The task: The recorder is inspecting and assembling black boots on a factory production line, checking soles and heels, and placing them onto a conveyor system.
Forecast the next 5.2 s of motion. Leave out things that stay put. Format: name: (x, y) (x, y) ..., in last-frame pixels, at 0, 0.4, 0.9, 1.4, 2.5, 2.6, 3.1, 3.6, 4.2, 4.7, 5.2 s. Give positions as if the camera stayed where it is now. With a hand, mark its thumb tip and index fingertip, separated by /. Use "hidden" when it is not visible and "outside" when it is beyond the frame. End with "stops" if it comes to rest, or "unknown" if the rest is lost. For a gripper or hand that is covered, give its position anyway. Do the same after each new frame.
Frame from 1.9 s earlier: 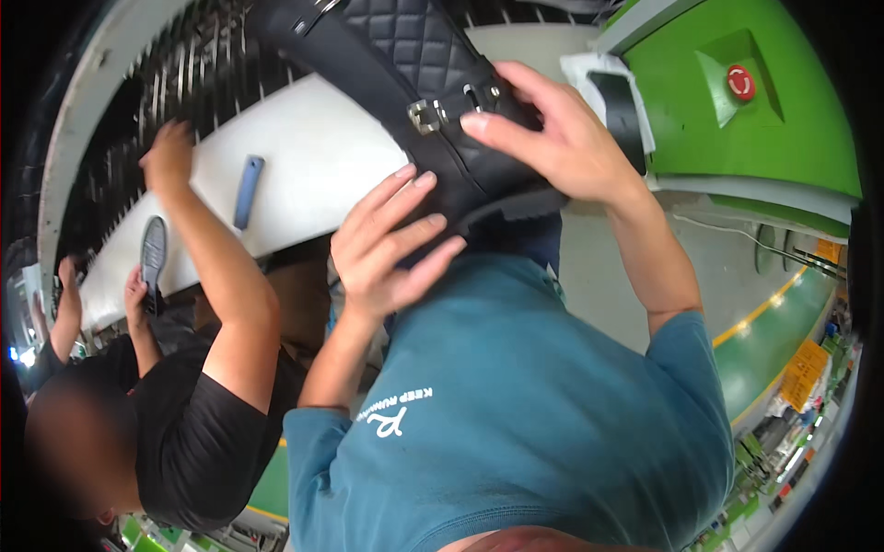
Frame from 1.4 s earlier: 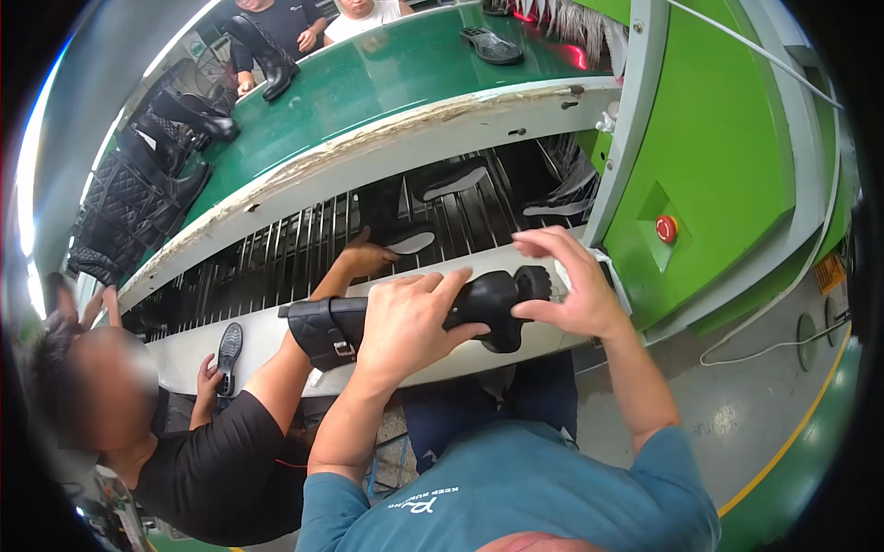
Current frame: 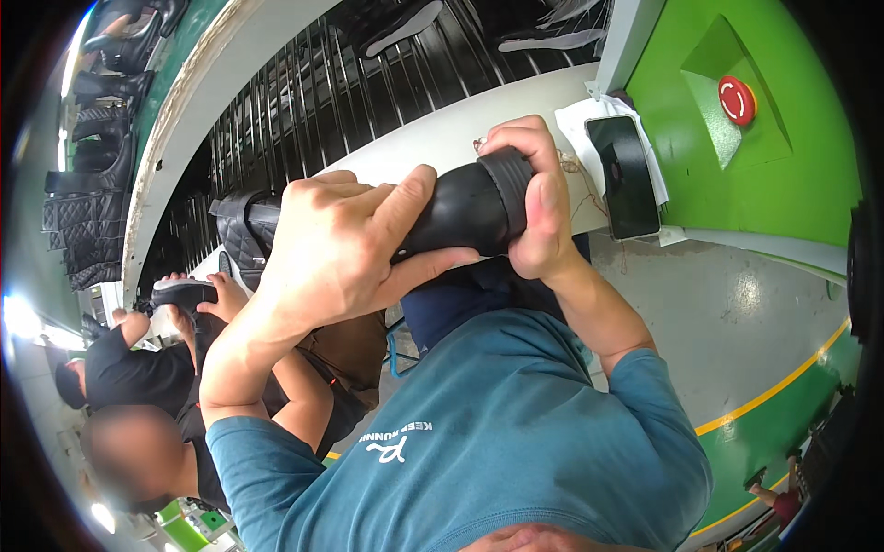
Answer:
black quilted boot with sole: (394, 221) (400, 216) (383, 258) (398, 258) (394, 252) (398, 254) (378, 259) (412, 237) (416, 224) (397, 210) (313, 184)
left hand: (451, 261)/(426, 179) (455, 258)/(429, 175) (342, 293)/(360, 263) (431, 301)/(386, 256) (425, 289)/(391, 269) (425, 291)/(391, 273) (433, 293)/(339, 258) (415, 292)/(369, 268) (422, 279)/(394, 255) (428, 310)/(395, 288) (351, 237)/(340, 222)
right hand: (532, 178)/(488, 145) (493, 189)/(490, 145) (459, 283)/(431, 232) (460, 272)/(437, 266) (457, 277)/(435, 226) (461, 277)/(441, 224) (420, 300)/(374, 208) (450, 287)/(426, 256) (443, 278)/(421, 235) (404, 237)/(406, 203) (398, 286)/(378, 224)

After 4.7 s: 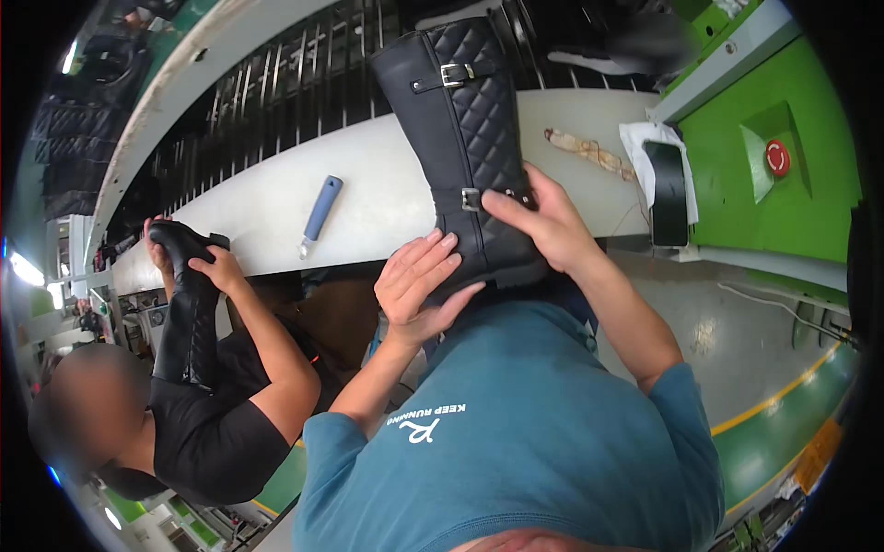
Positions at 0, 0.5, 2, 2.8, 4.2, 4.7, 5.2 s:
black quilted boot with sole: (467, 172) (379, 126) outside (116, 21) stops
black buckled boot upper: hidden (447, 3) (447, 3) (425, 44) (459, 243) (525, 306) (535, 315)
left hand: (475, 282)/(454, 251) (420, 187)/(409, 169) unknown
right hand: (486, 198)/(481, 168) (467, 248)/(470, 176) (533, 125)/(534, 102) (395, 57)/(400, 20) (454, 163)/(473, 102) (513, 212)/(510, 211) (535, 193)/(527, 218)

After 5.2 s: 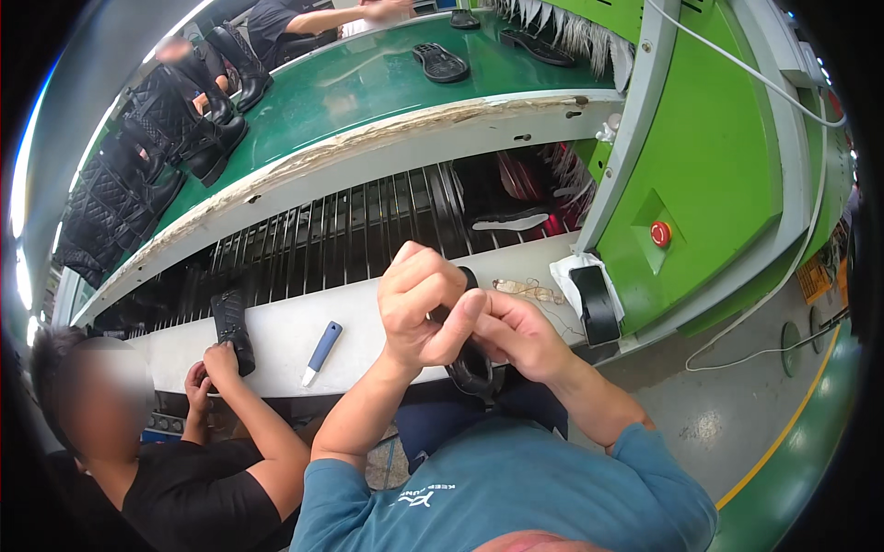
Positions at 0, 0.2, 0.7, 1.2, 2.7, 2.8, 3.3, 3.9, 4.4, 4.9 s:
black buckled boot upper: (471, 362) (471, 360) (478, 359) (486, 350) (497, 354) (512, 347) (520, 346) (519, 348) (559, 338) (560, 362)
black rubber sole: (537, 48) (537, 48) (537, 48) (537, 48) hidden hidden (559, 65) (498, 39) (434, 268) (439, 282)
left hand: (472, 287)/(456, 305) (464, 282)/(449, 300) (485, 299)/(452, 323) (510, 358)/(462, 378) (465, 279)/(447, 244) (474, 265)/(461, 225) (558, 70)/(549, 58) (457, 3)/outside (422, 267)/(424, 248) (423, 261)/(427, 257)
right hand: (473, 312)/(471, 330) (463, 312)/(465, 332) (460, 312)/(470, 334) (480, 316)/(481, 311) (480, 312)/(455, 315) (490, 302)/(458, 312) (509, 293)/(467, 307) (507, 291)/(464, 305) (546, 279)/(495, 299) (556, 294)/(506, 316)

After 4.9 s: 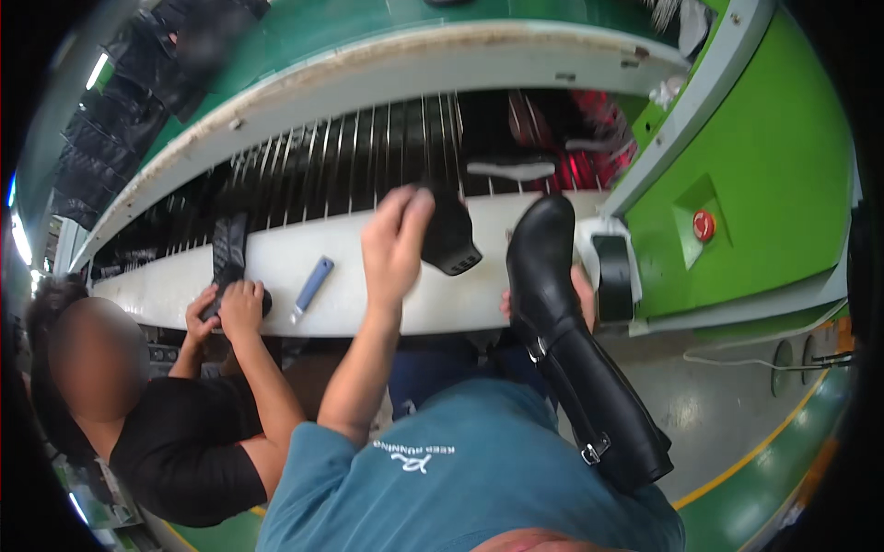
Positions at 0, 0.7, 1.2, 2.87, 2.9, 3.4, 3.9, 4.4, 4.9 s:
black buckled boot upper: (569, 348) (508, 360) (511, 358) (506, 379) (506, 381) (517, 374) (508, 381) stops
black rubber sole: (445, 232) (451, 227) (452, 232) (414, 274) (411, 277) (410, 309) (395, 322) stops
left hand: (428, 204)/(435, 198) (489, 265)/(476, 202) (495, 266)/(489, 210) (433, 301)/(400, 247) (429, 303)/(397, 251) (444, 357)/(433, 296) (421, 330)/(434, 313) (431, 333)/(434, 325) (430, 335)/(433, 323)
right hand: (576, 262)/(516, 276) (525, 301)/(481, 290) (524, 305)/(486, 291) (511, 330)/(511, 299) (506, 333)/(512, 300) (532, 321)/(527, 304) (519, 333)/(507, 314) (518, 341)/(497, 323) (520, 342)/(495, 329)

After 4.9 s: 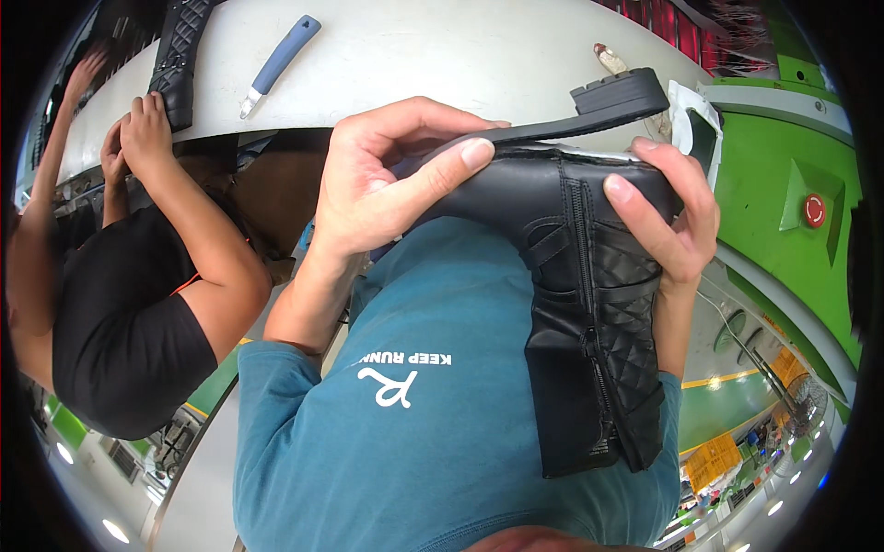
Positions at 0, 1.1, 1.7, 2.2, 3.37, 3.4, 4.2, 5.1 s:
black buckled boot upper: (580, 262) (599, 259) (597, 270) (600, 264) (613, 133) (603, 123) (546, 80) (497, 55)
black rubber sole: (539, 131) (553, 133) (538, 135) (526, 134) (418, 188) (418, 193) (531, 191) (504, 174)
left hand: (483, 147)/(488, 128) (476, 162)/(493, 122) (492, 190)/(501, 103) (508, 230)/(511, 125) (444, 257)/(443, 94) (446, 262)/(447, 98) (559, 250)/(534, 99) (477, 185)/(473, 128)
right hand: (601, 200)/(601, 178) (608, 192)/(620, 163) (605, 190)/(610, 153) (602, 189)/(601, 142) (605, 172)/(598, 125) (611, 157)/(590, 130) (521, 205)/(570, 178) (485, 198)/(502, 105)

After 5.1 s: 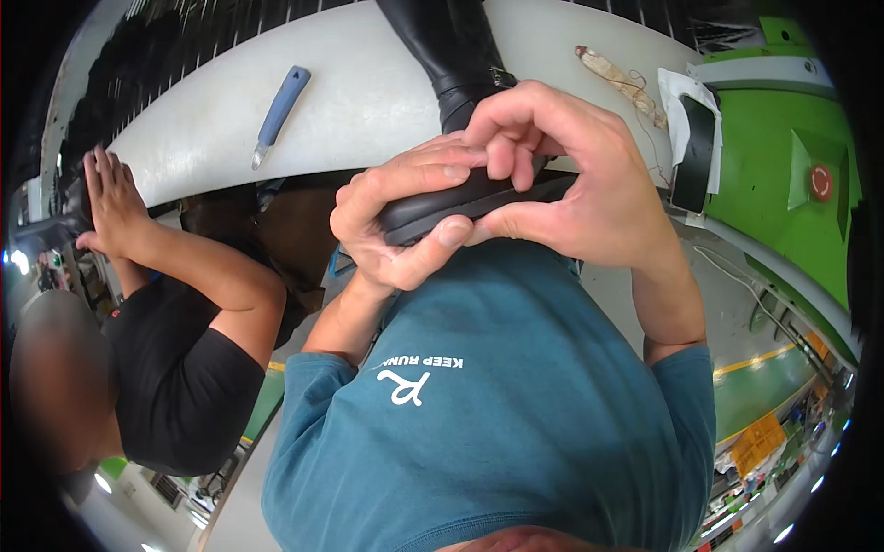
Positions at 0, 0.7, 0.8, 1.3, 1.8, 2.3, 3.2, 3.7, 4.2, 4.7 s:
black buckled boot upper: (467, 90) (483, 107) (484, 108) (476, 100) (482, 102) (476, 104) (510, 88) (385, 45) (532, 74) (557, 84)
black rubber sole: (490, 204) (481, 198) (479, 196) (477, 192) (488, 192) (488, 185) (516, 181) (682, 153) (641, 110) (646, 114)
left hand: (469, 217)/(456, 165) (484, 214)/(461, 159) (483, 210)/(456, 152) (481, 203)/(462, 160) (476, 205)/(464, 170) (457, 220)/(438, 164) (446, 216)/(439, 170) (633, 149)/(728, 74) (572, 125)/(574, 26) (575, 147)/(578, 37)
right hand: (478, 227)/(477, 141) (496, 204)/(491, 180) (496, 202)/(489, 181) (492, 198)/(488, 175) (501, 195)/(485, 143) (499, 200)/(488, 145) (561, 88)/(563, 73) (656, 124)/(672, 51) (683, 94)/(641, 59) (682, 95)/(641, 70)

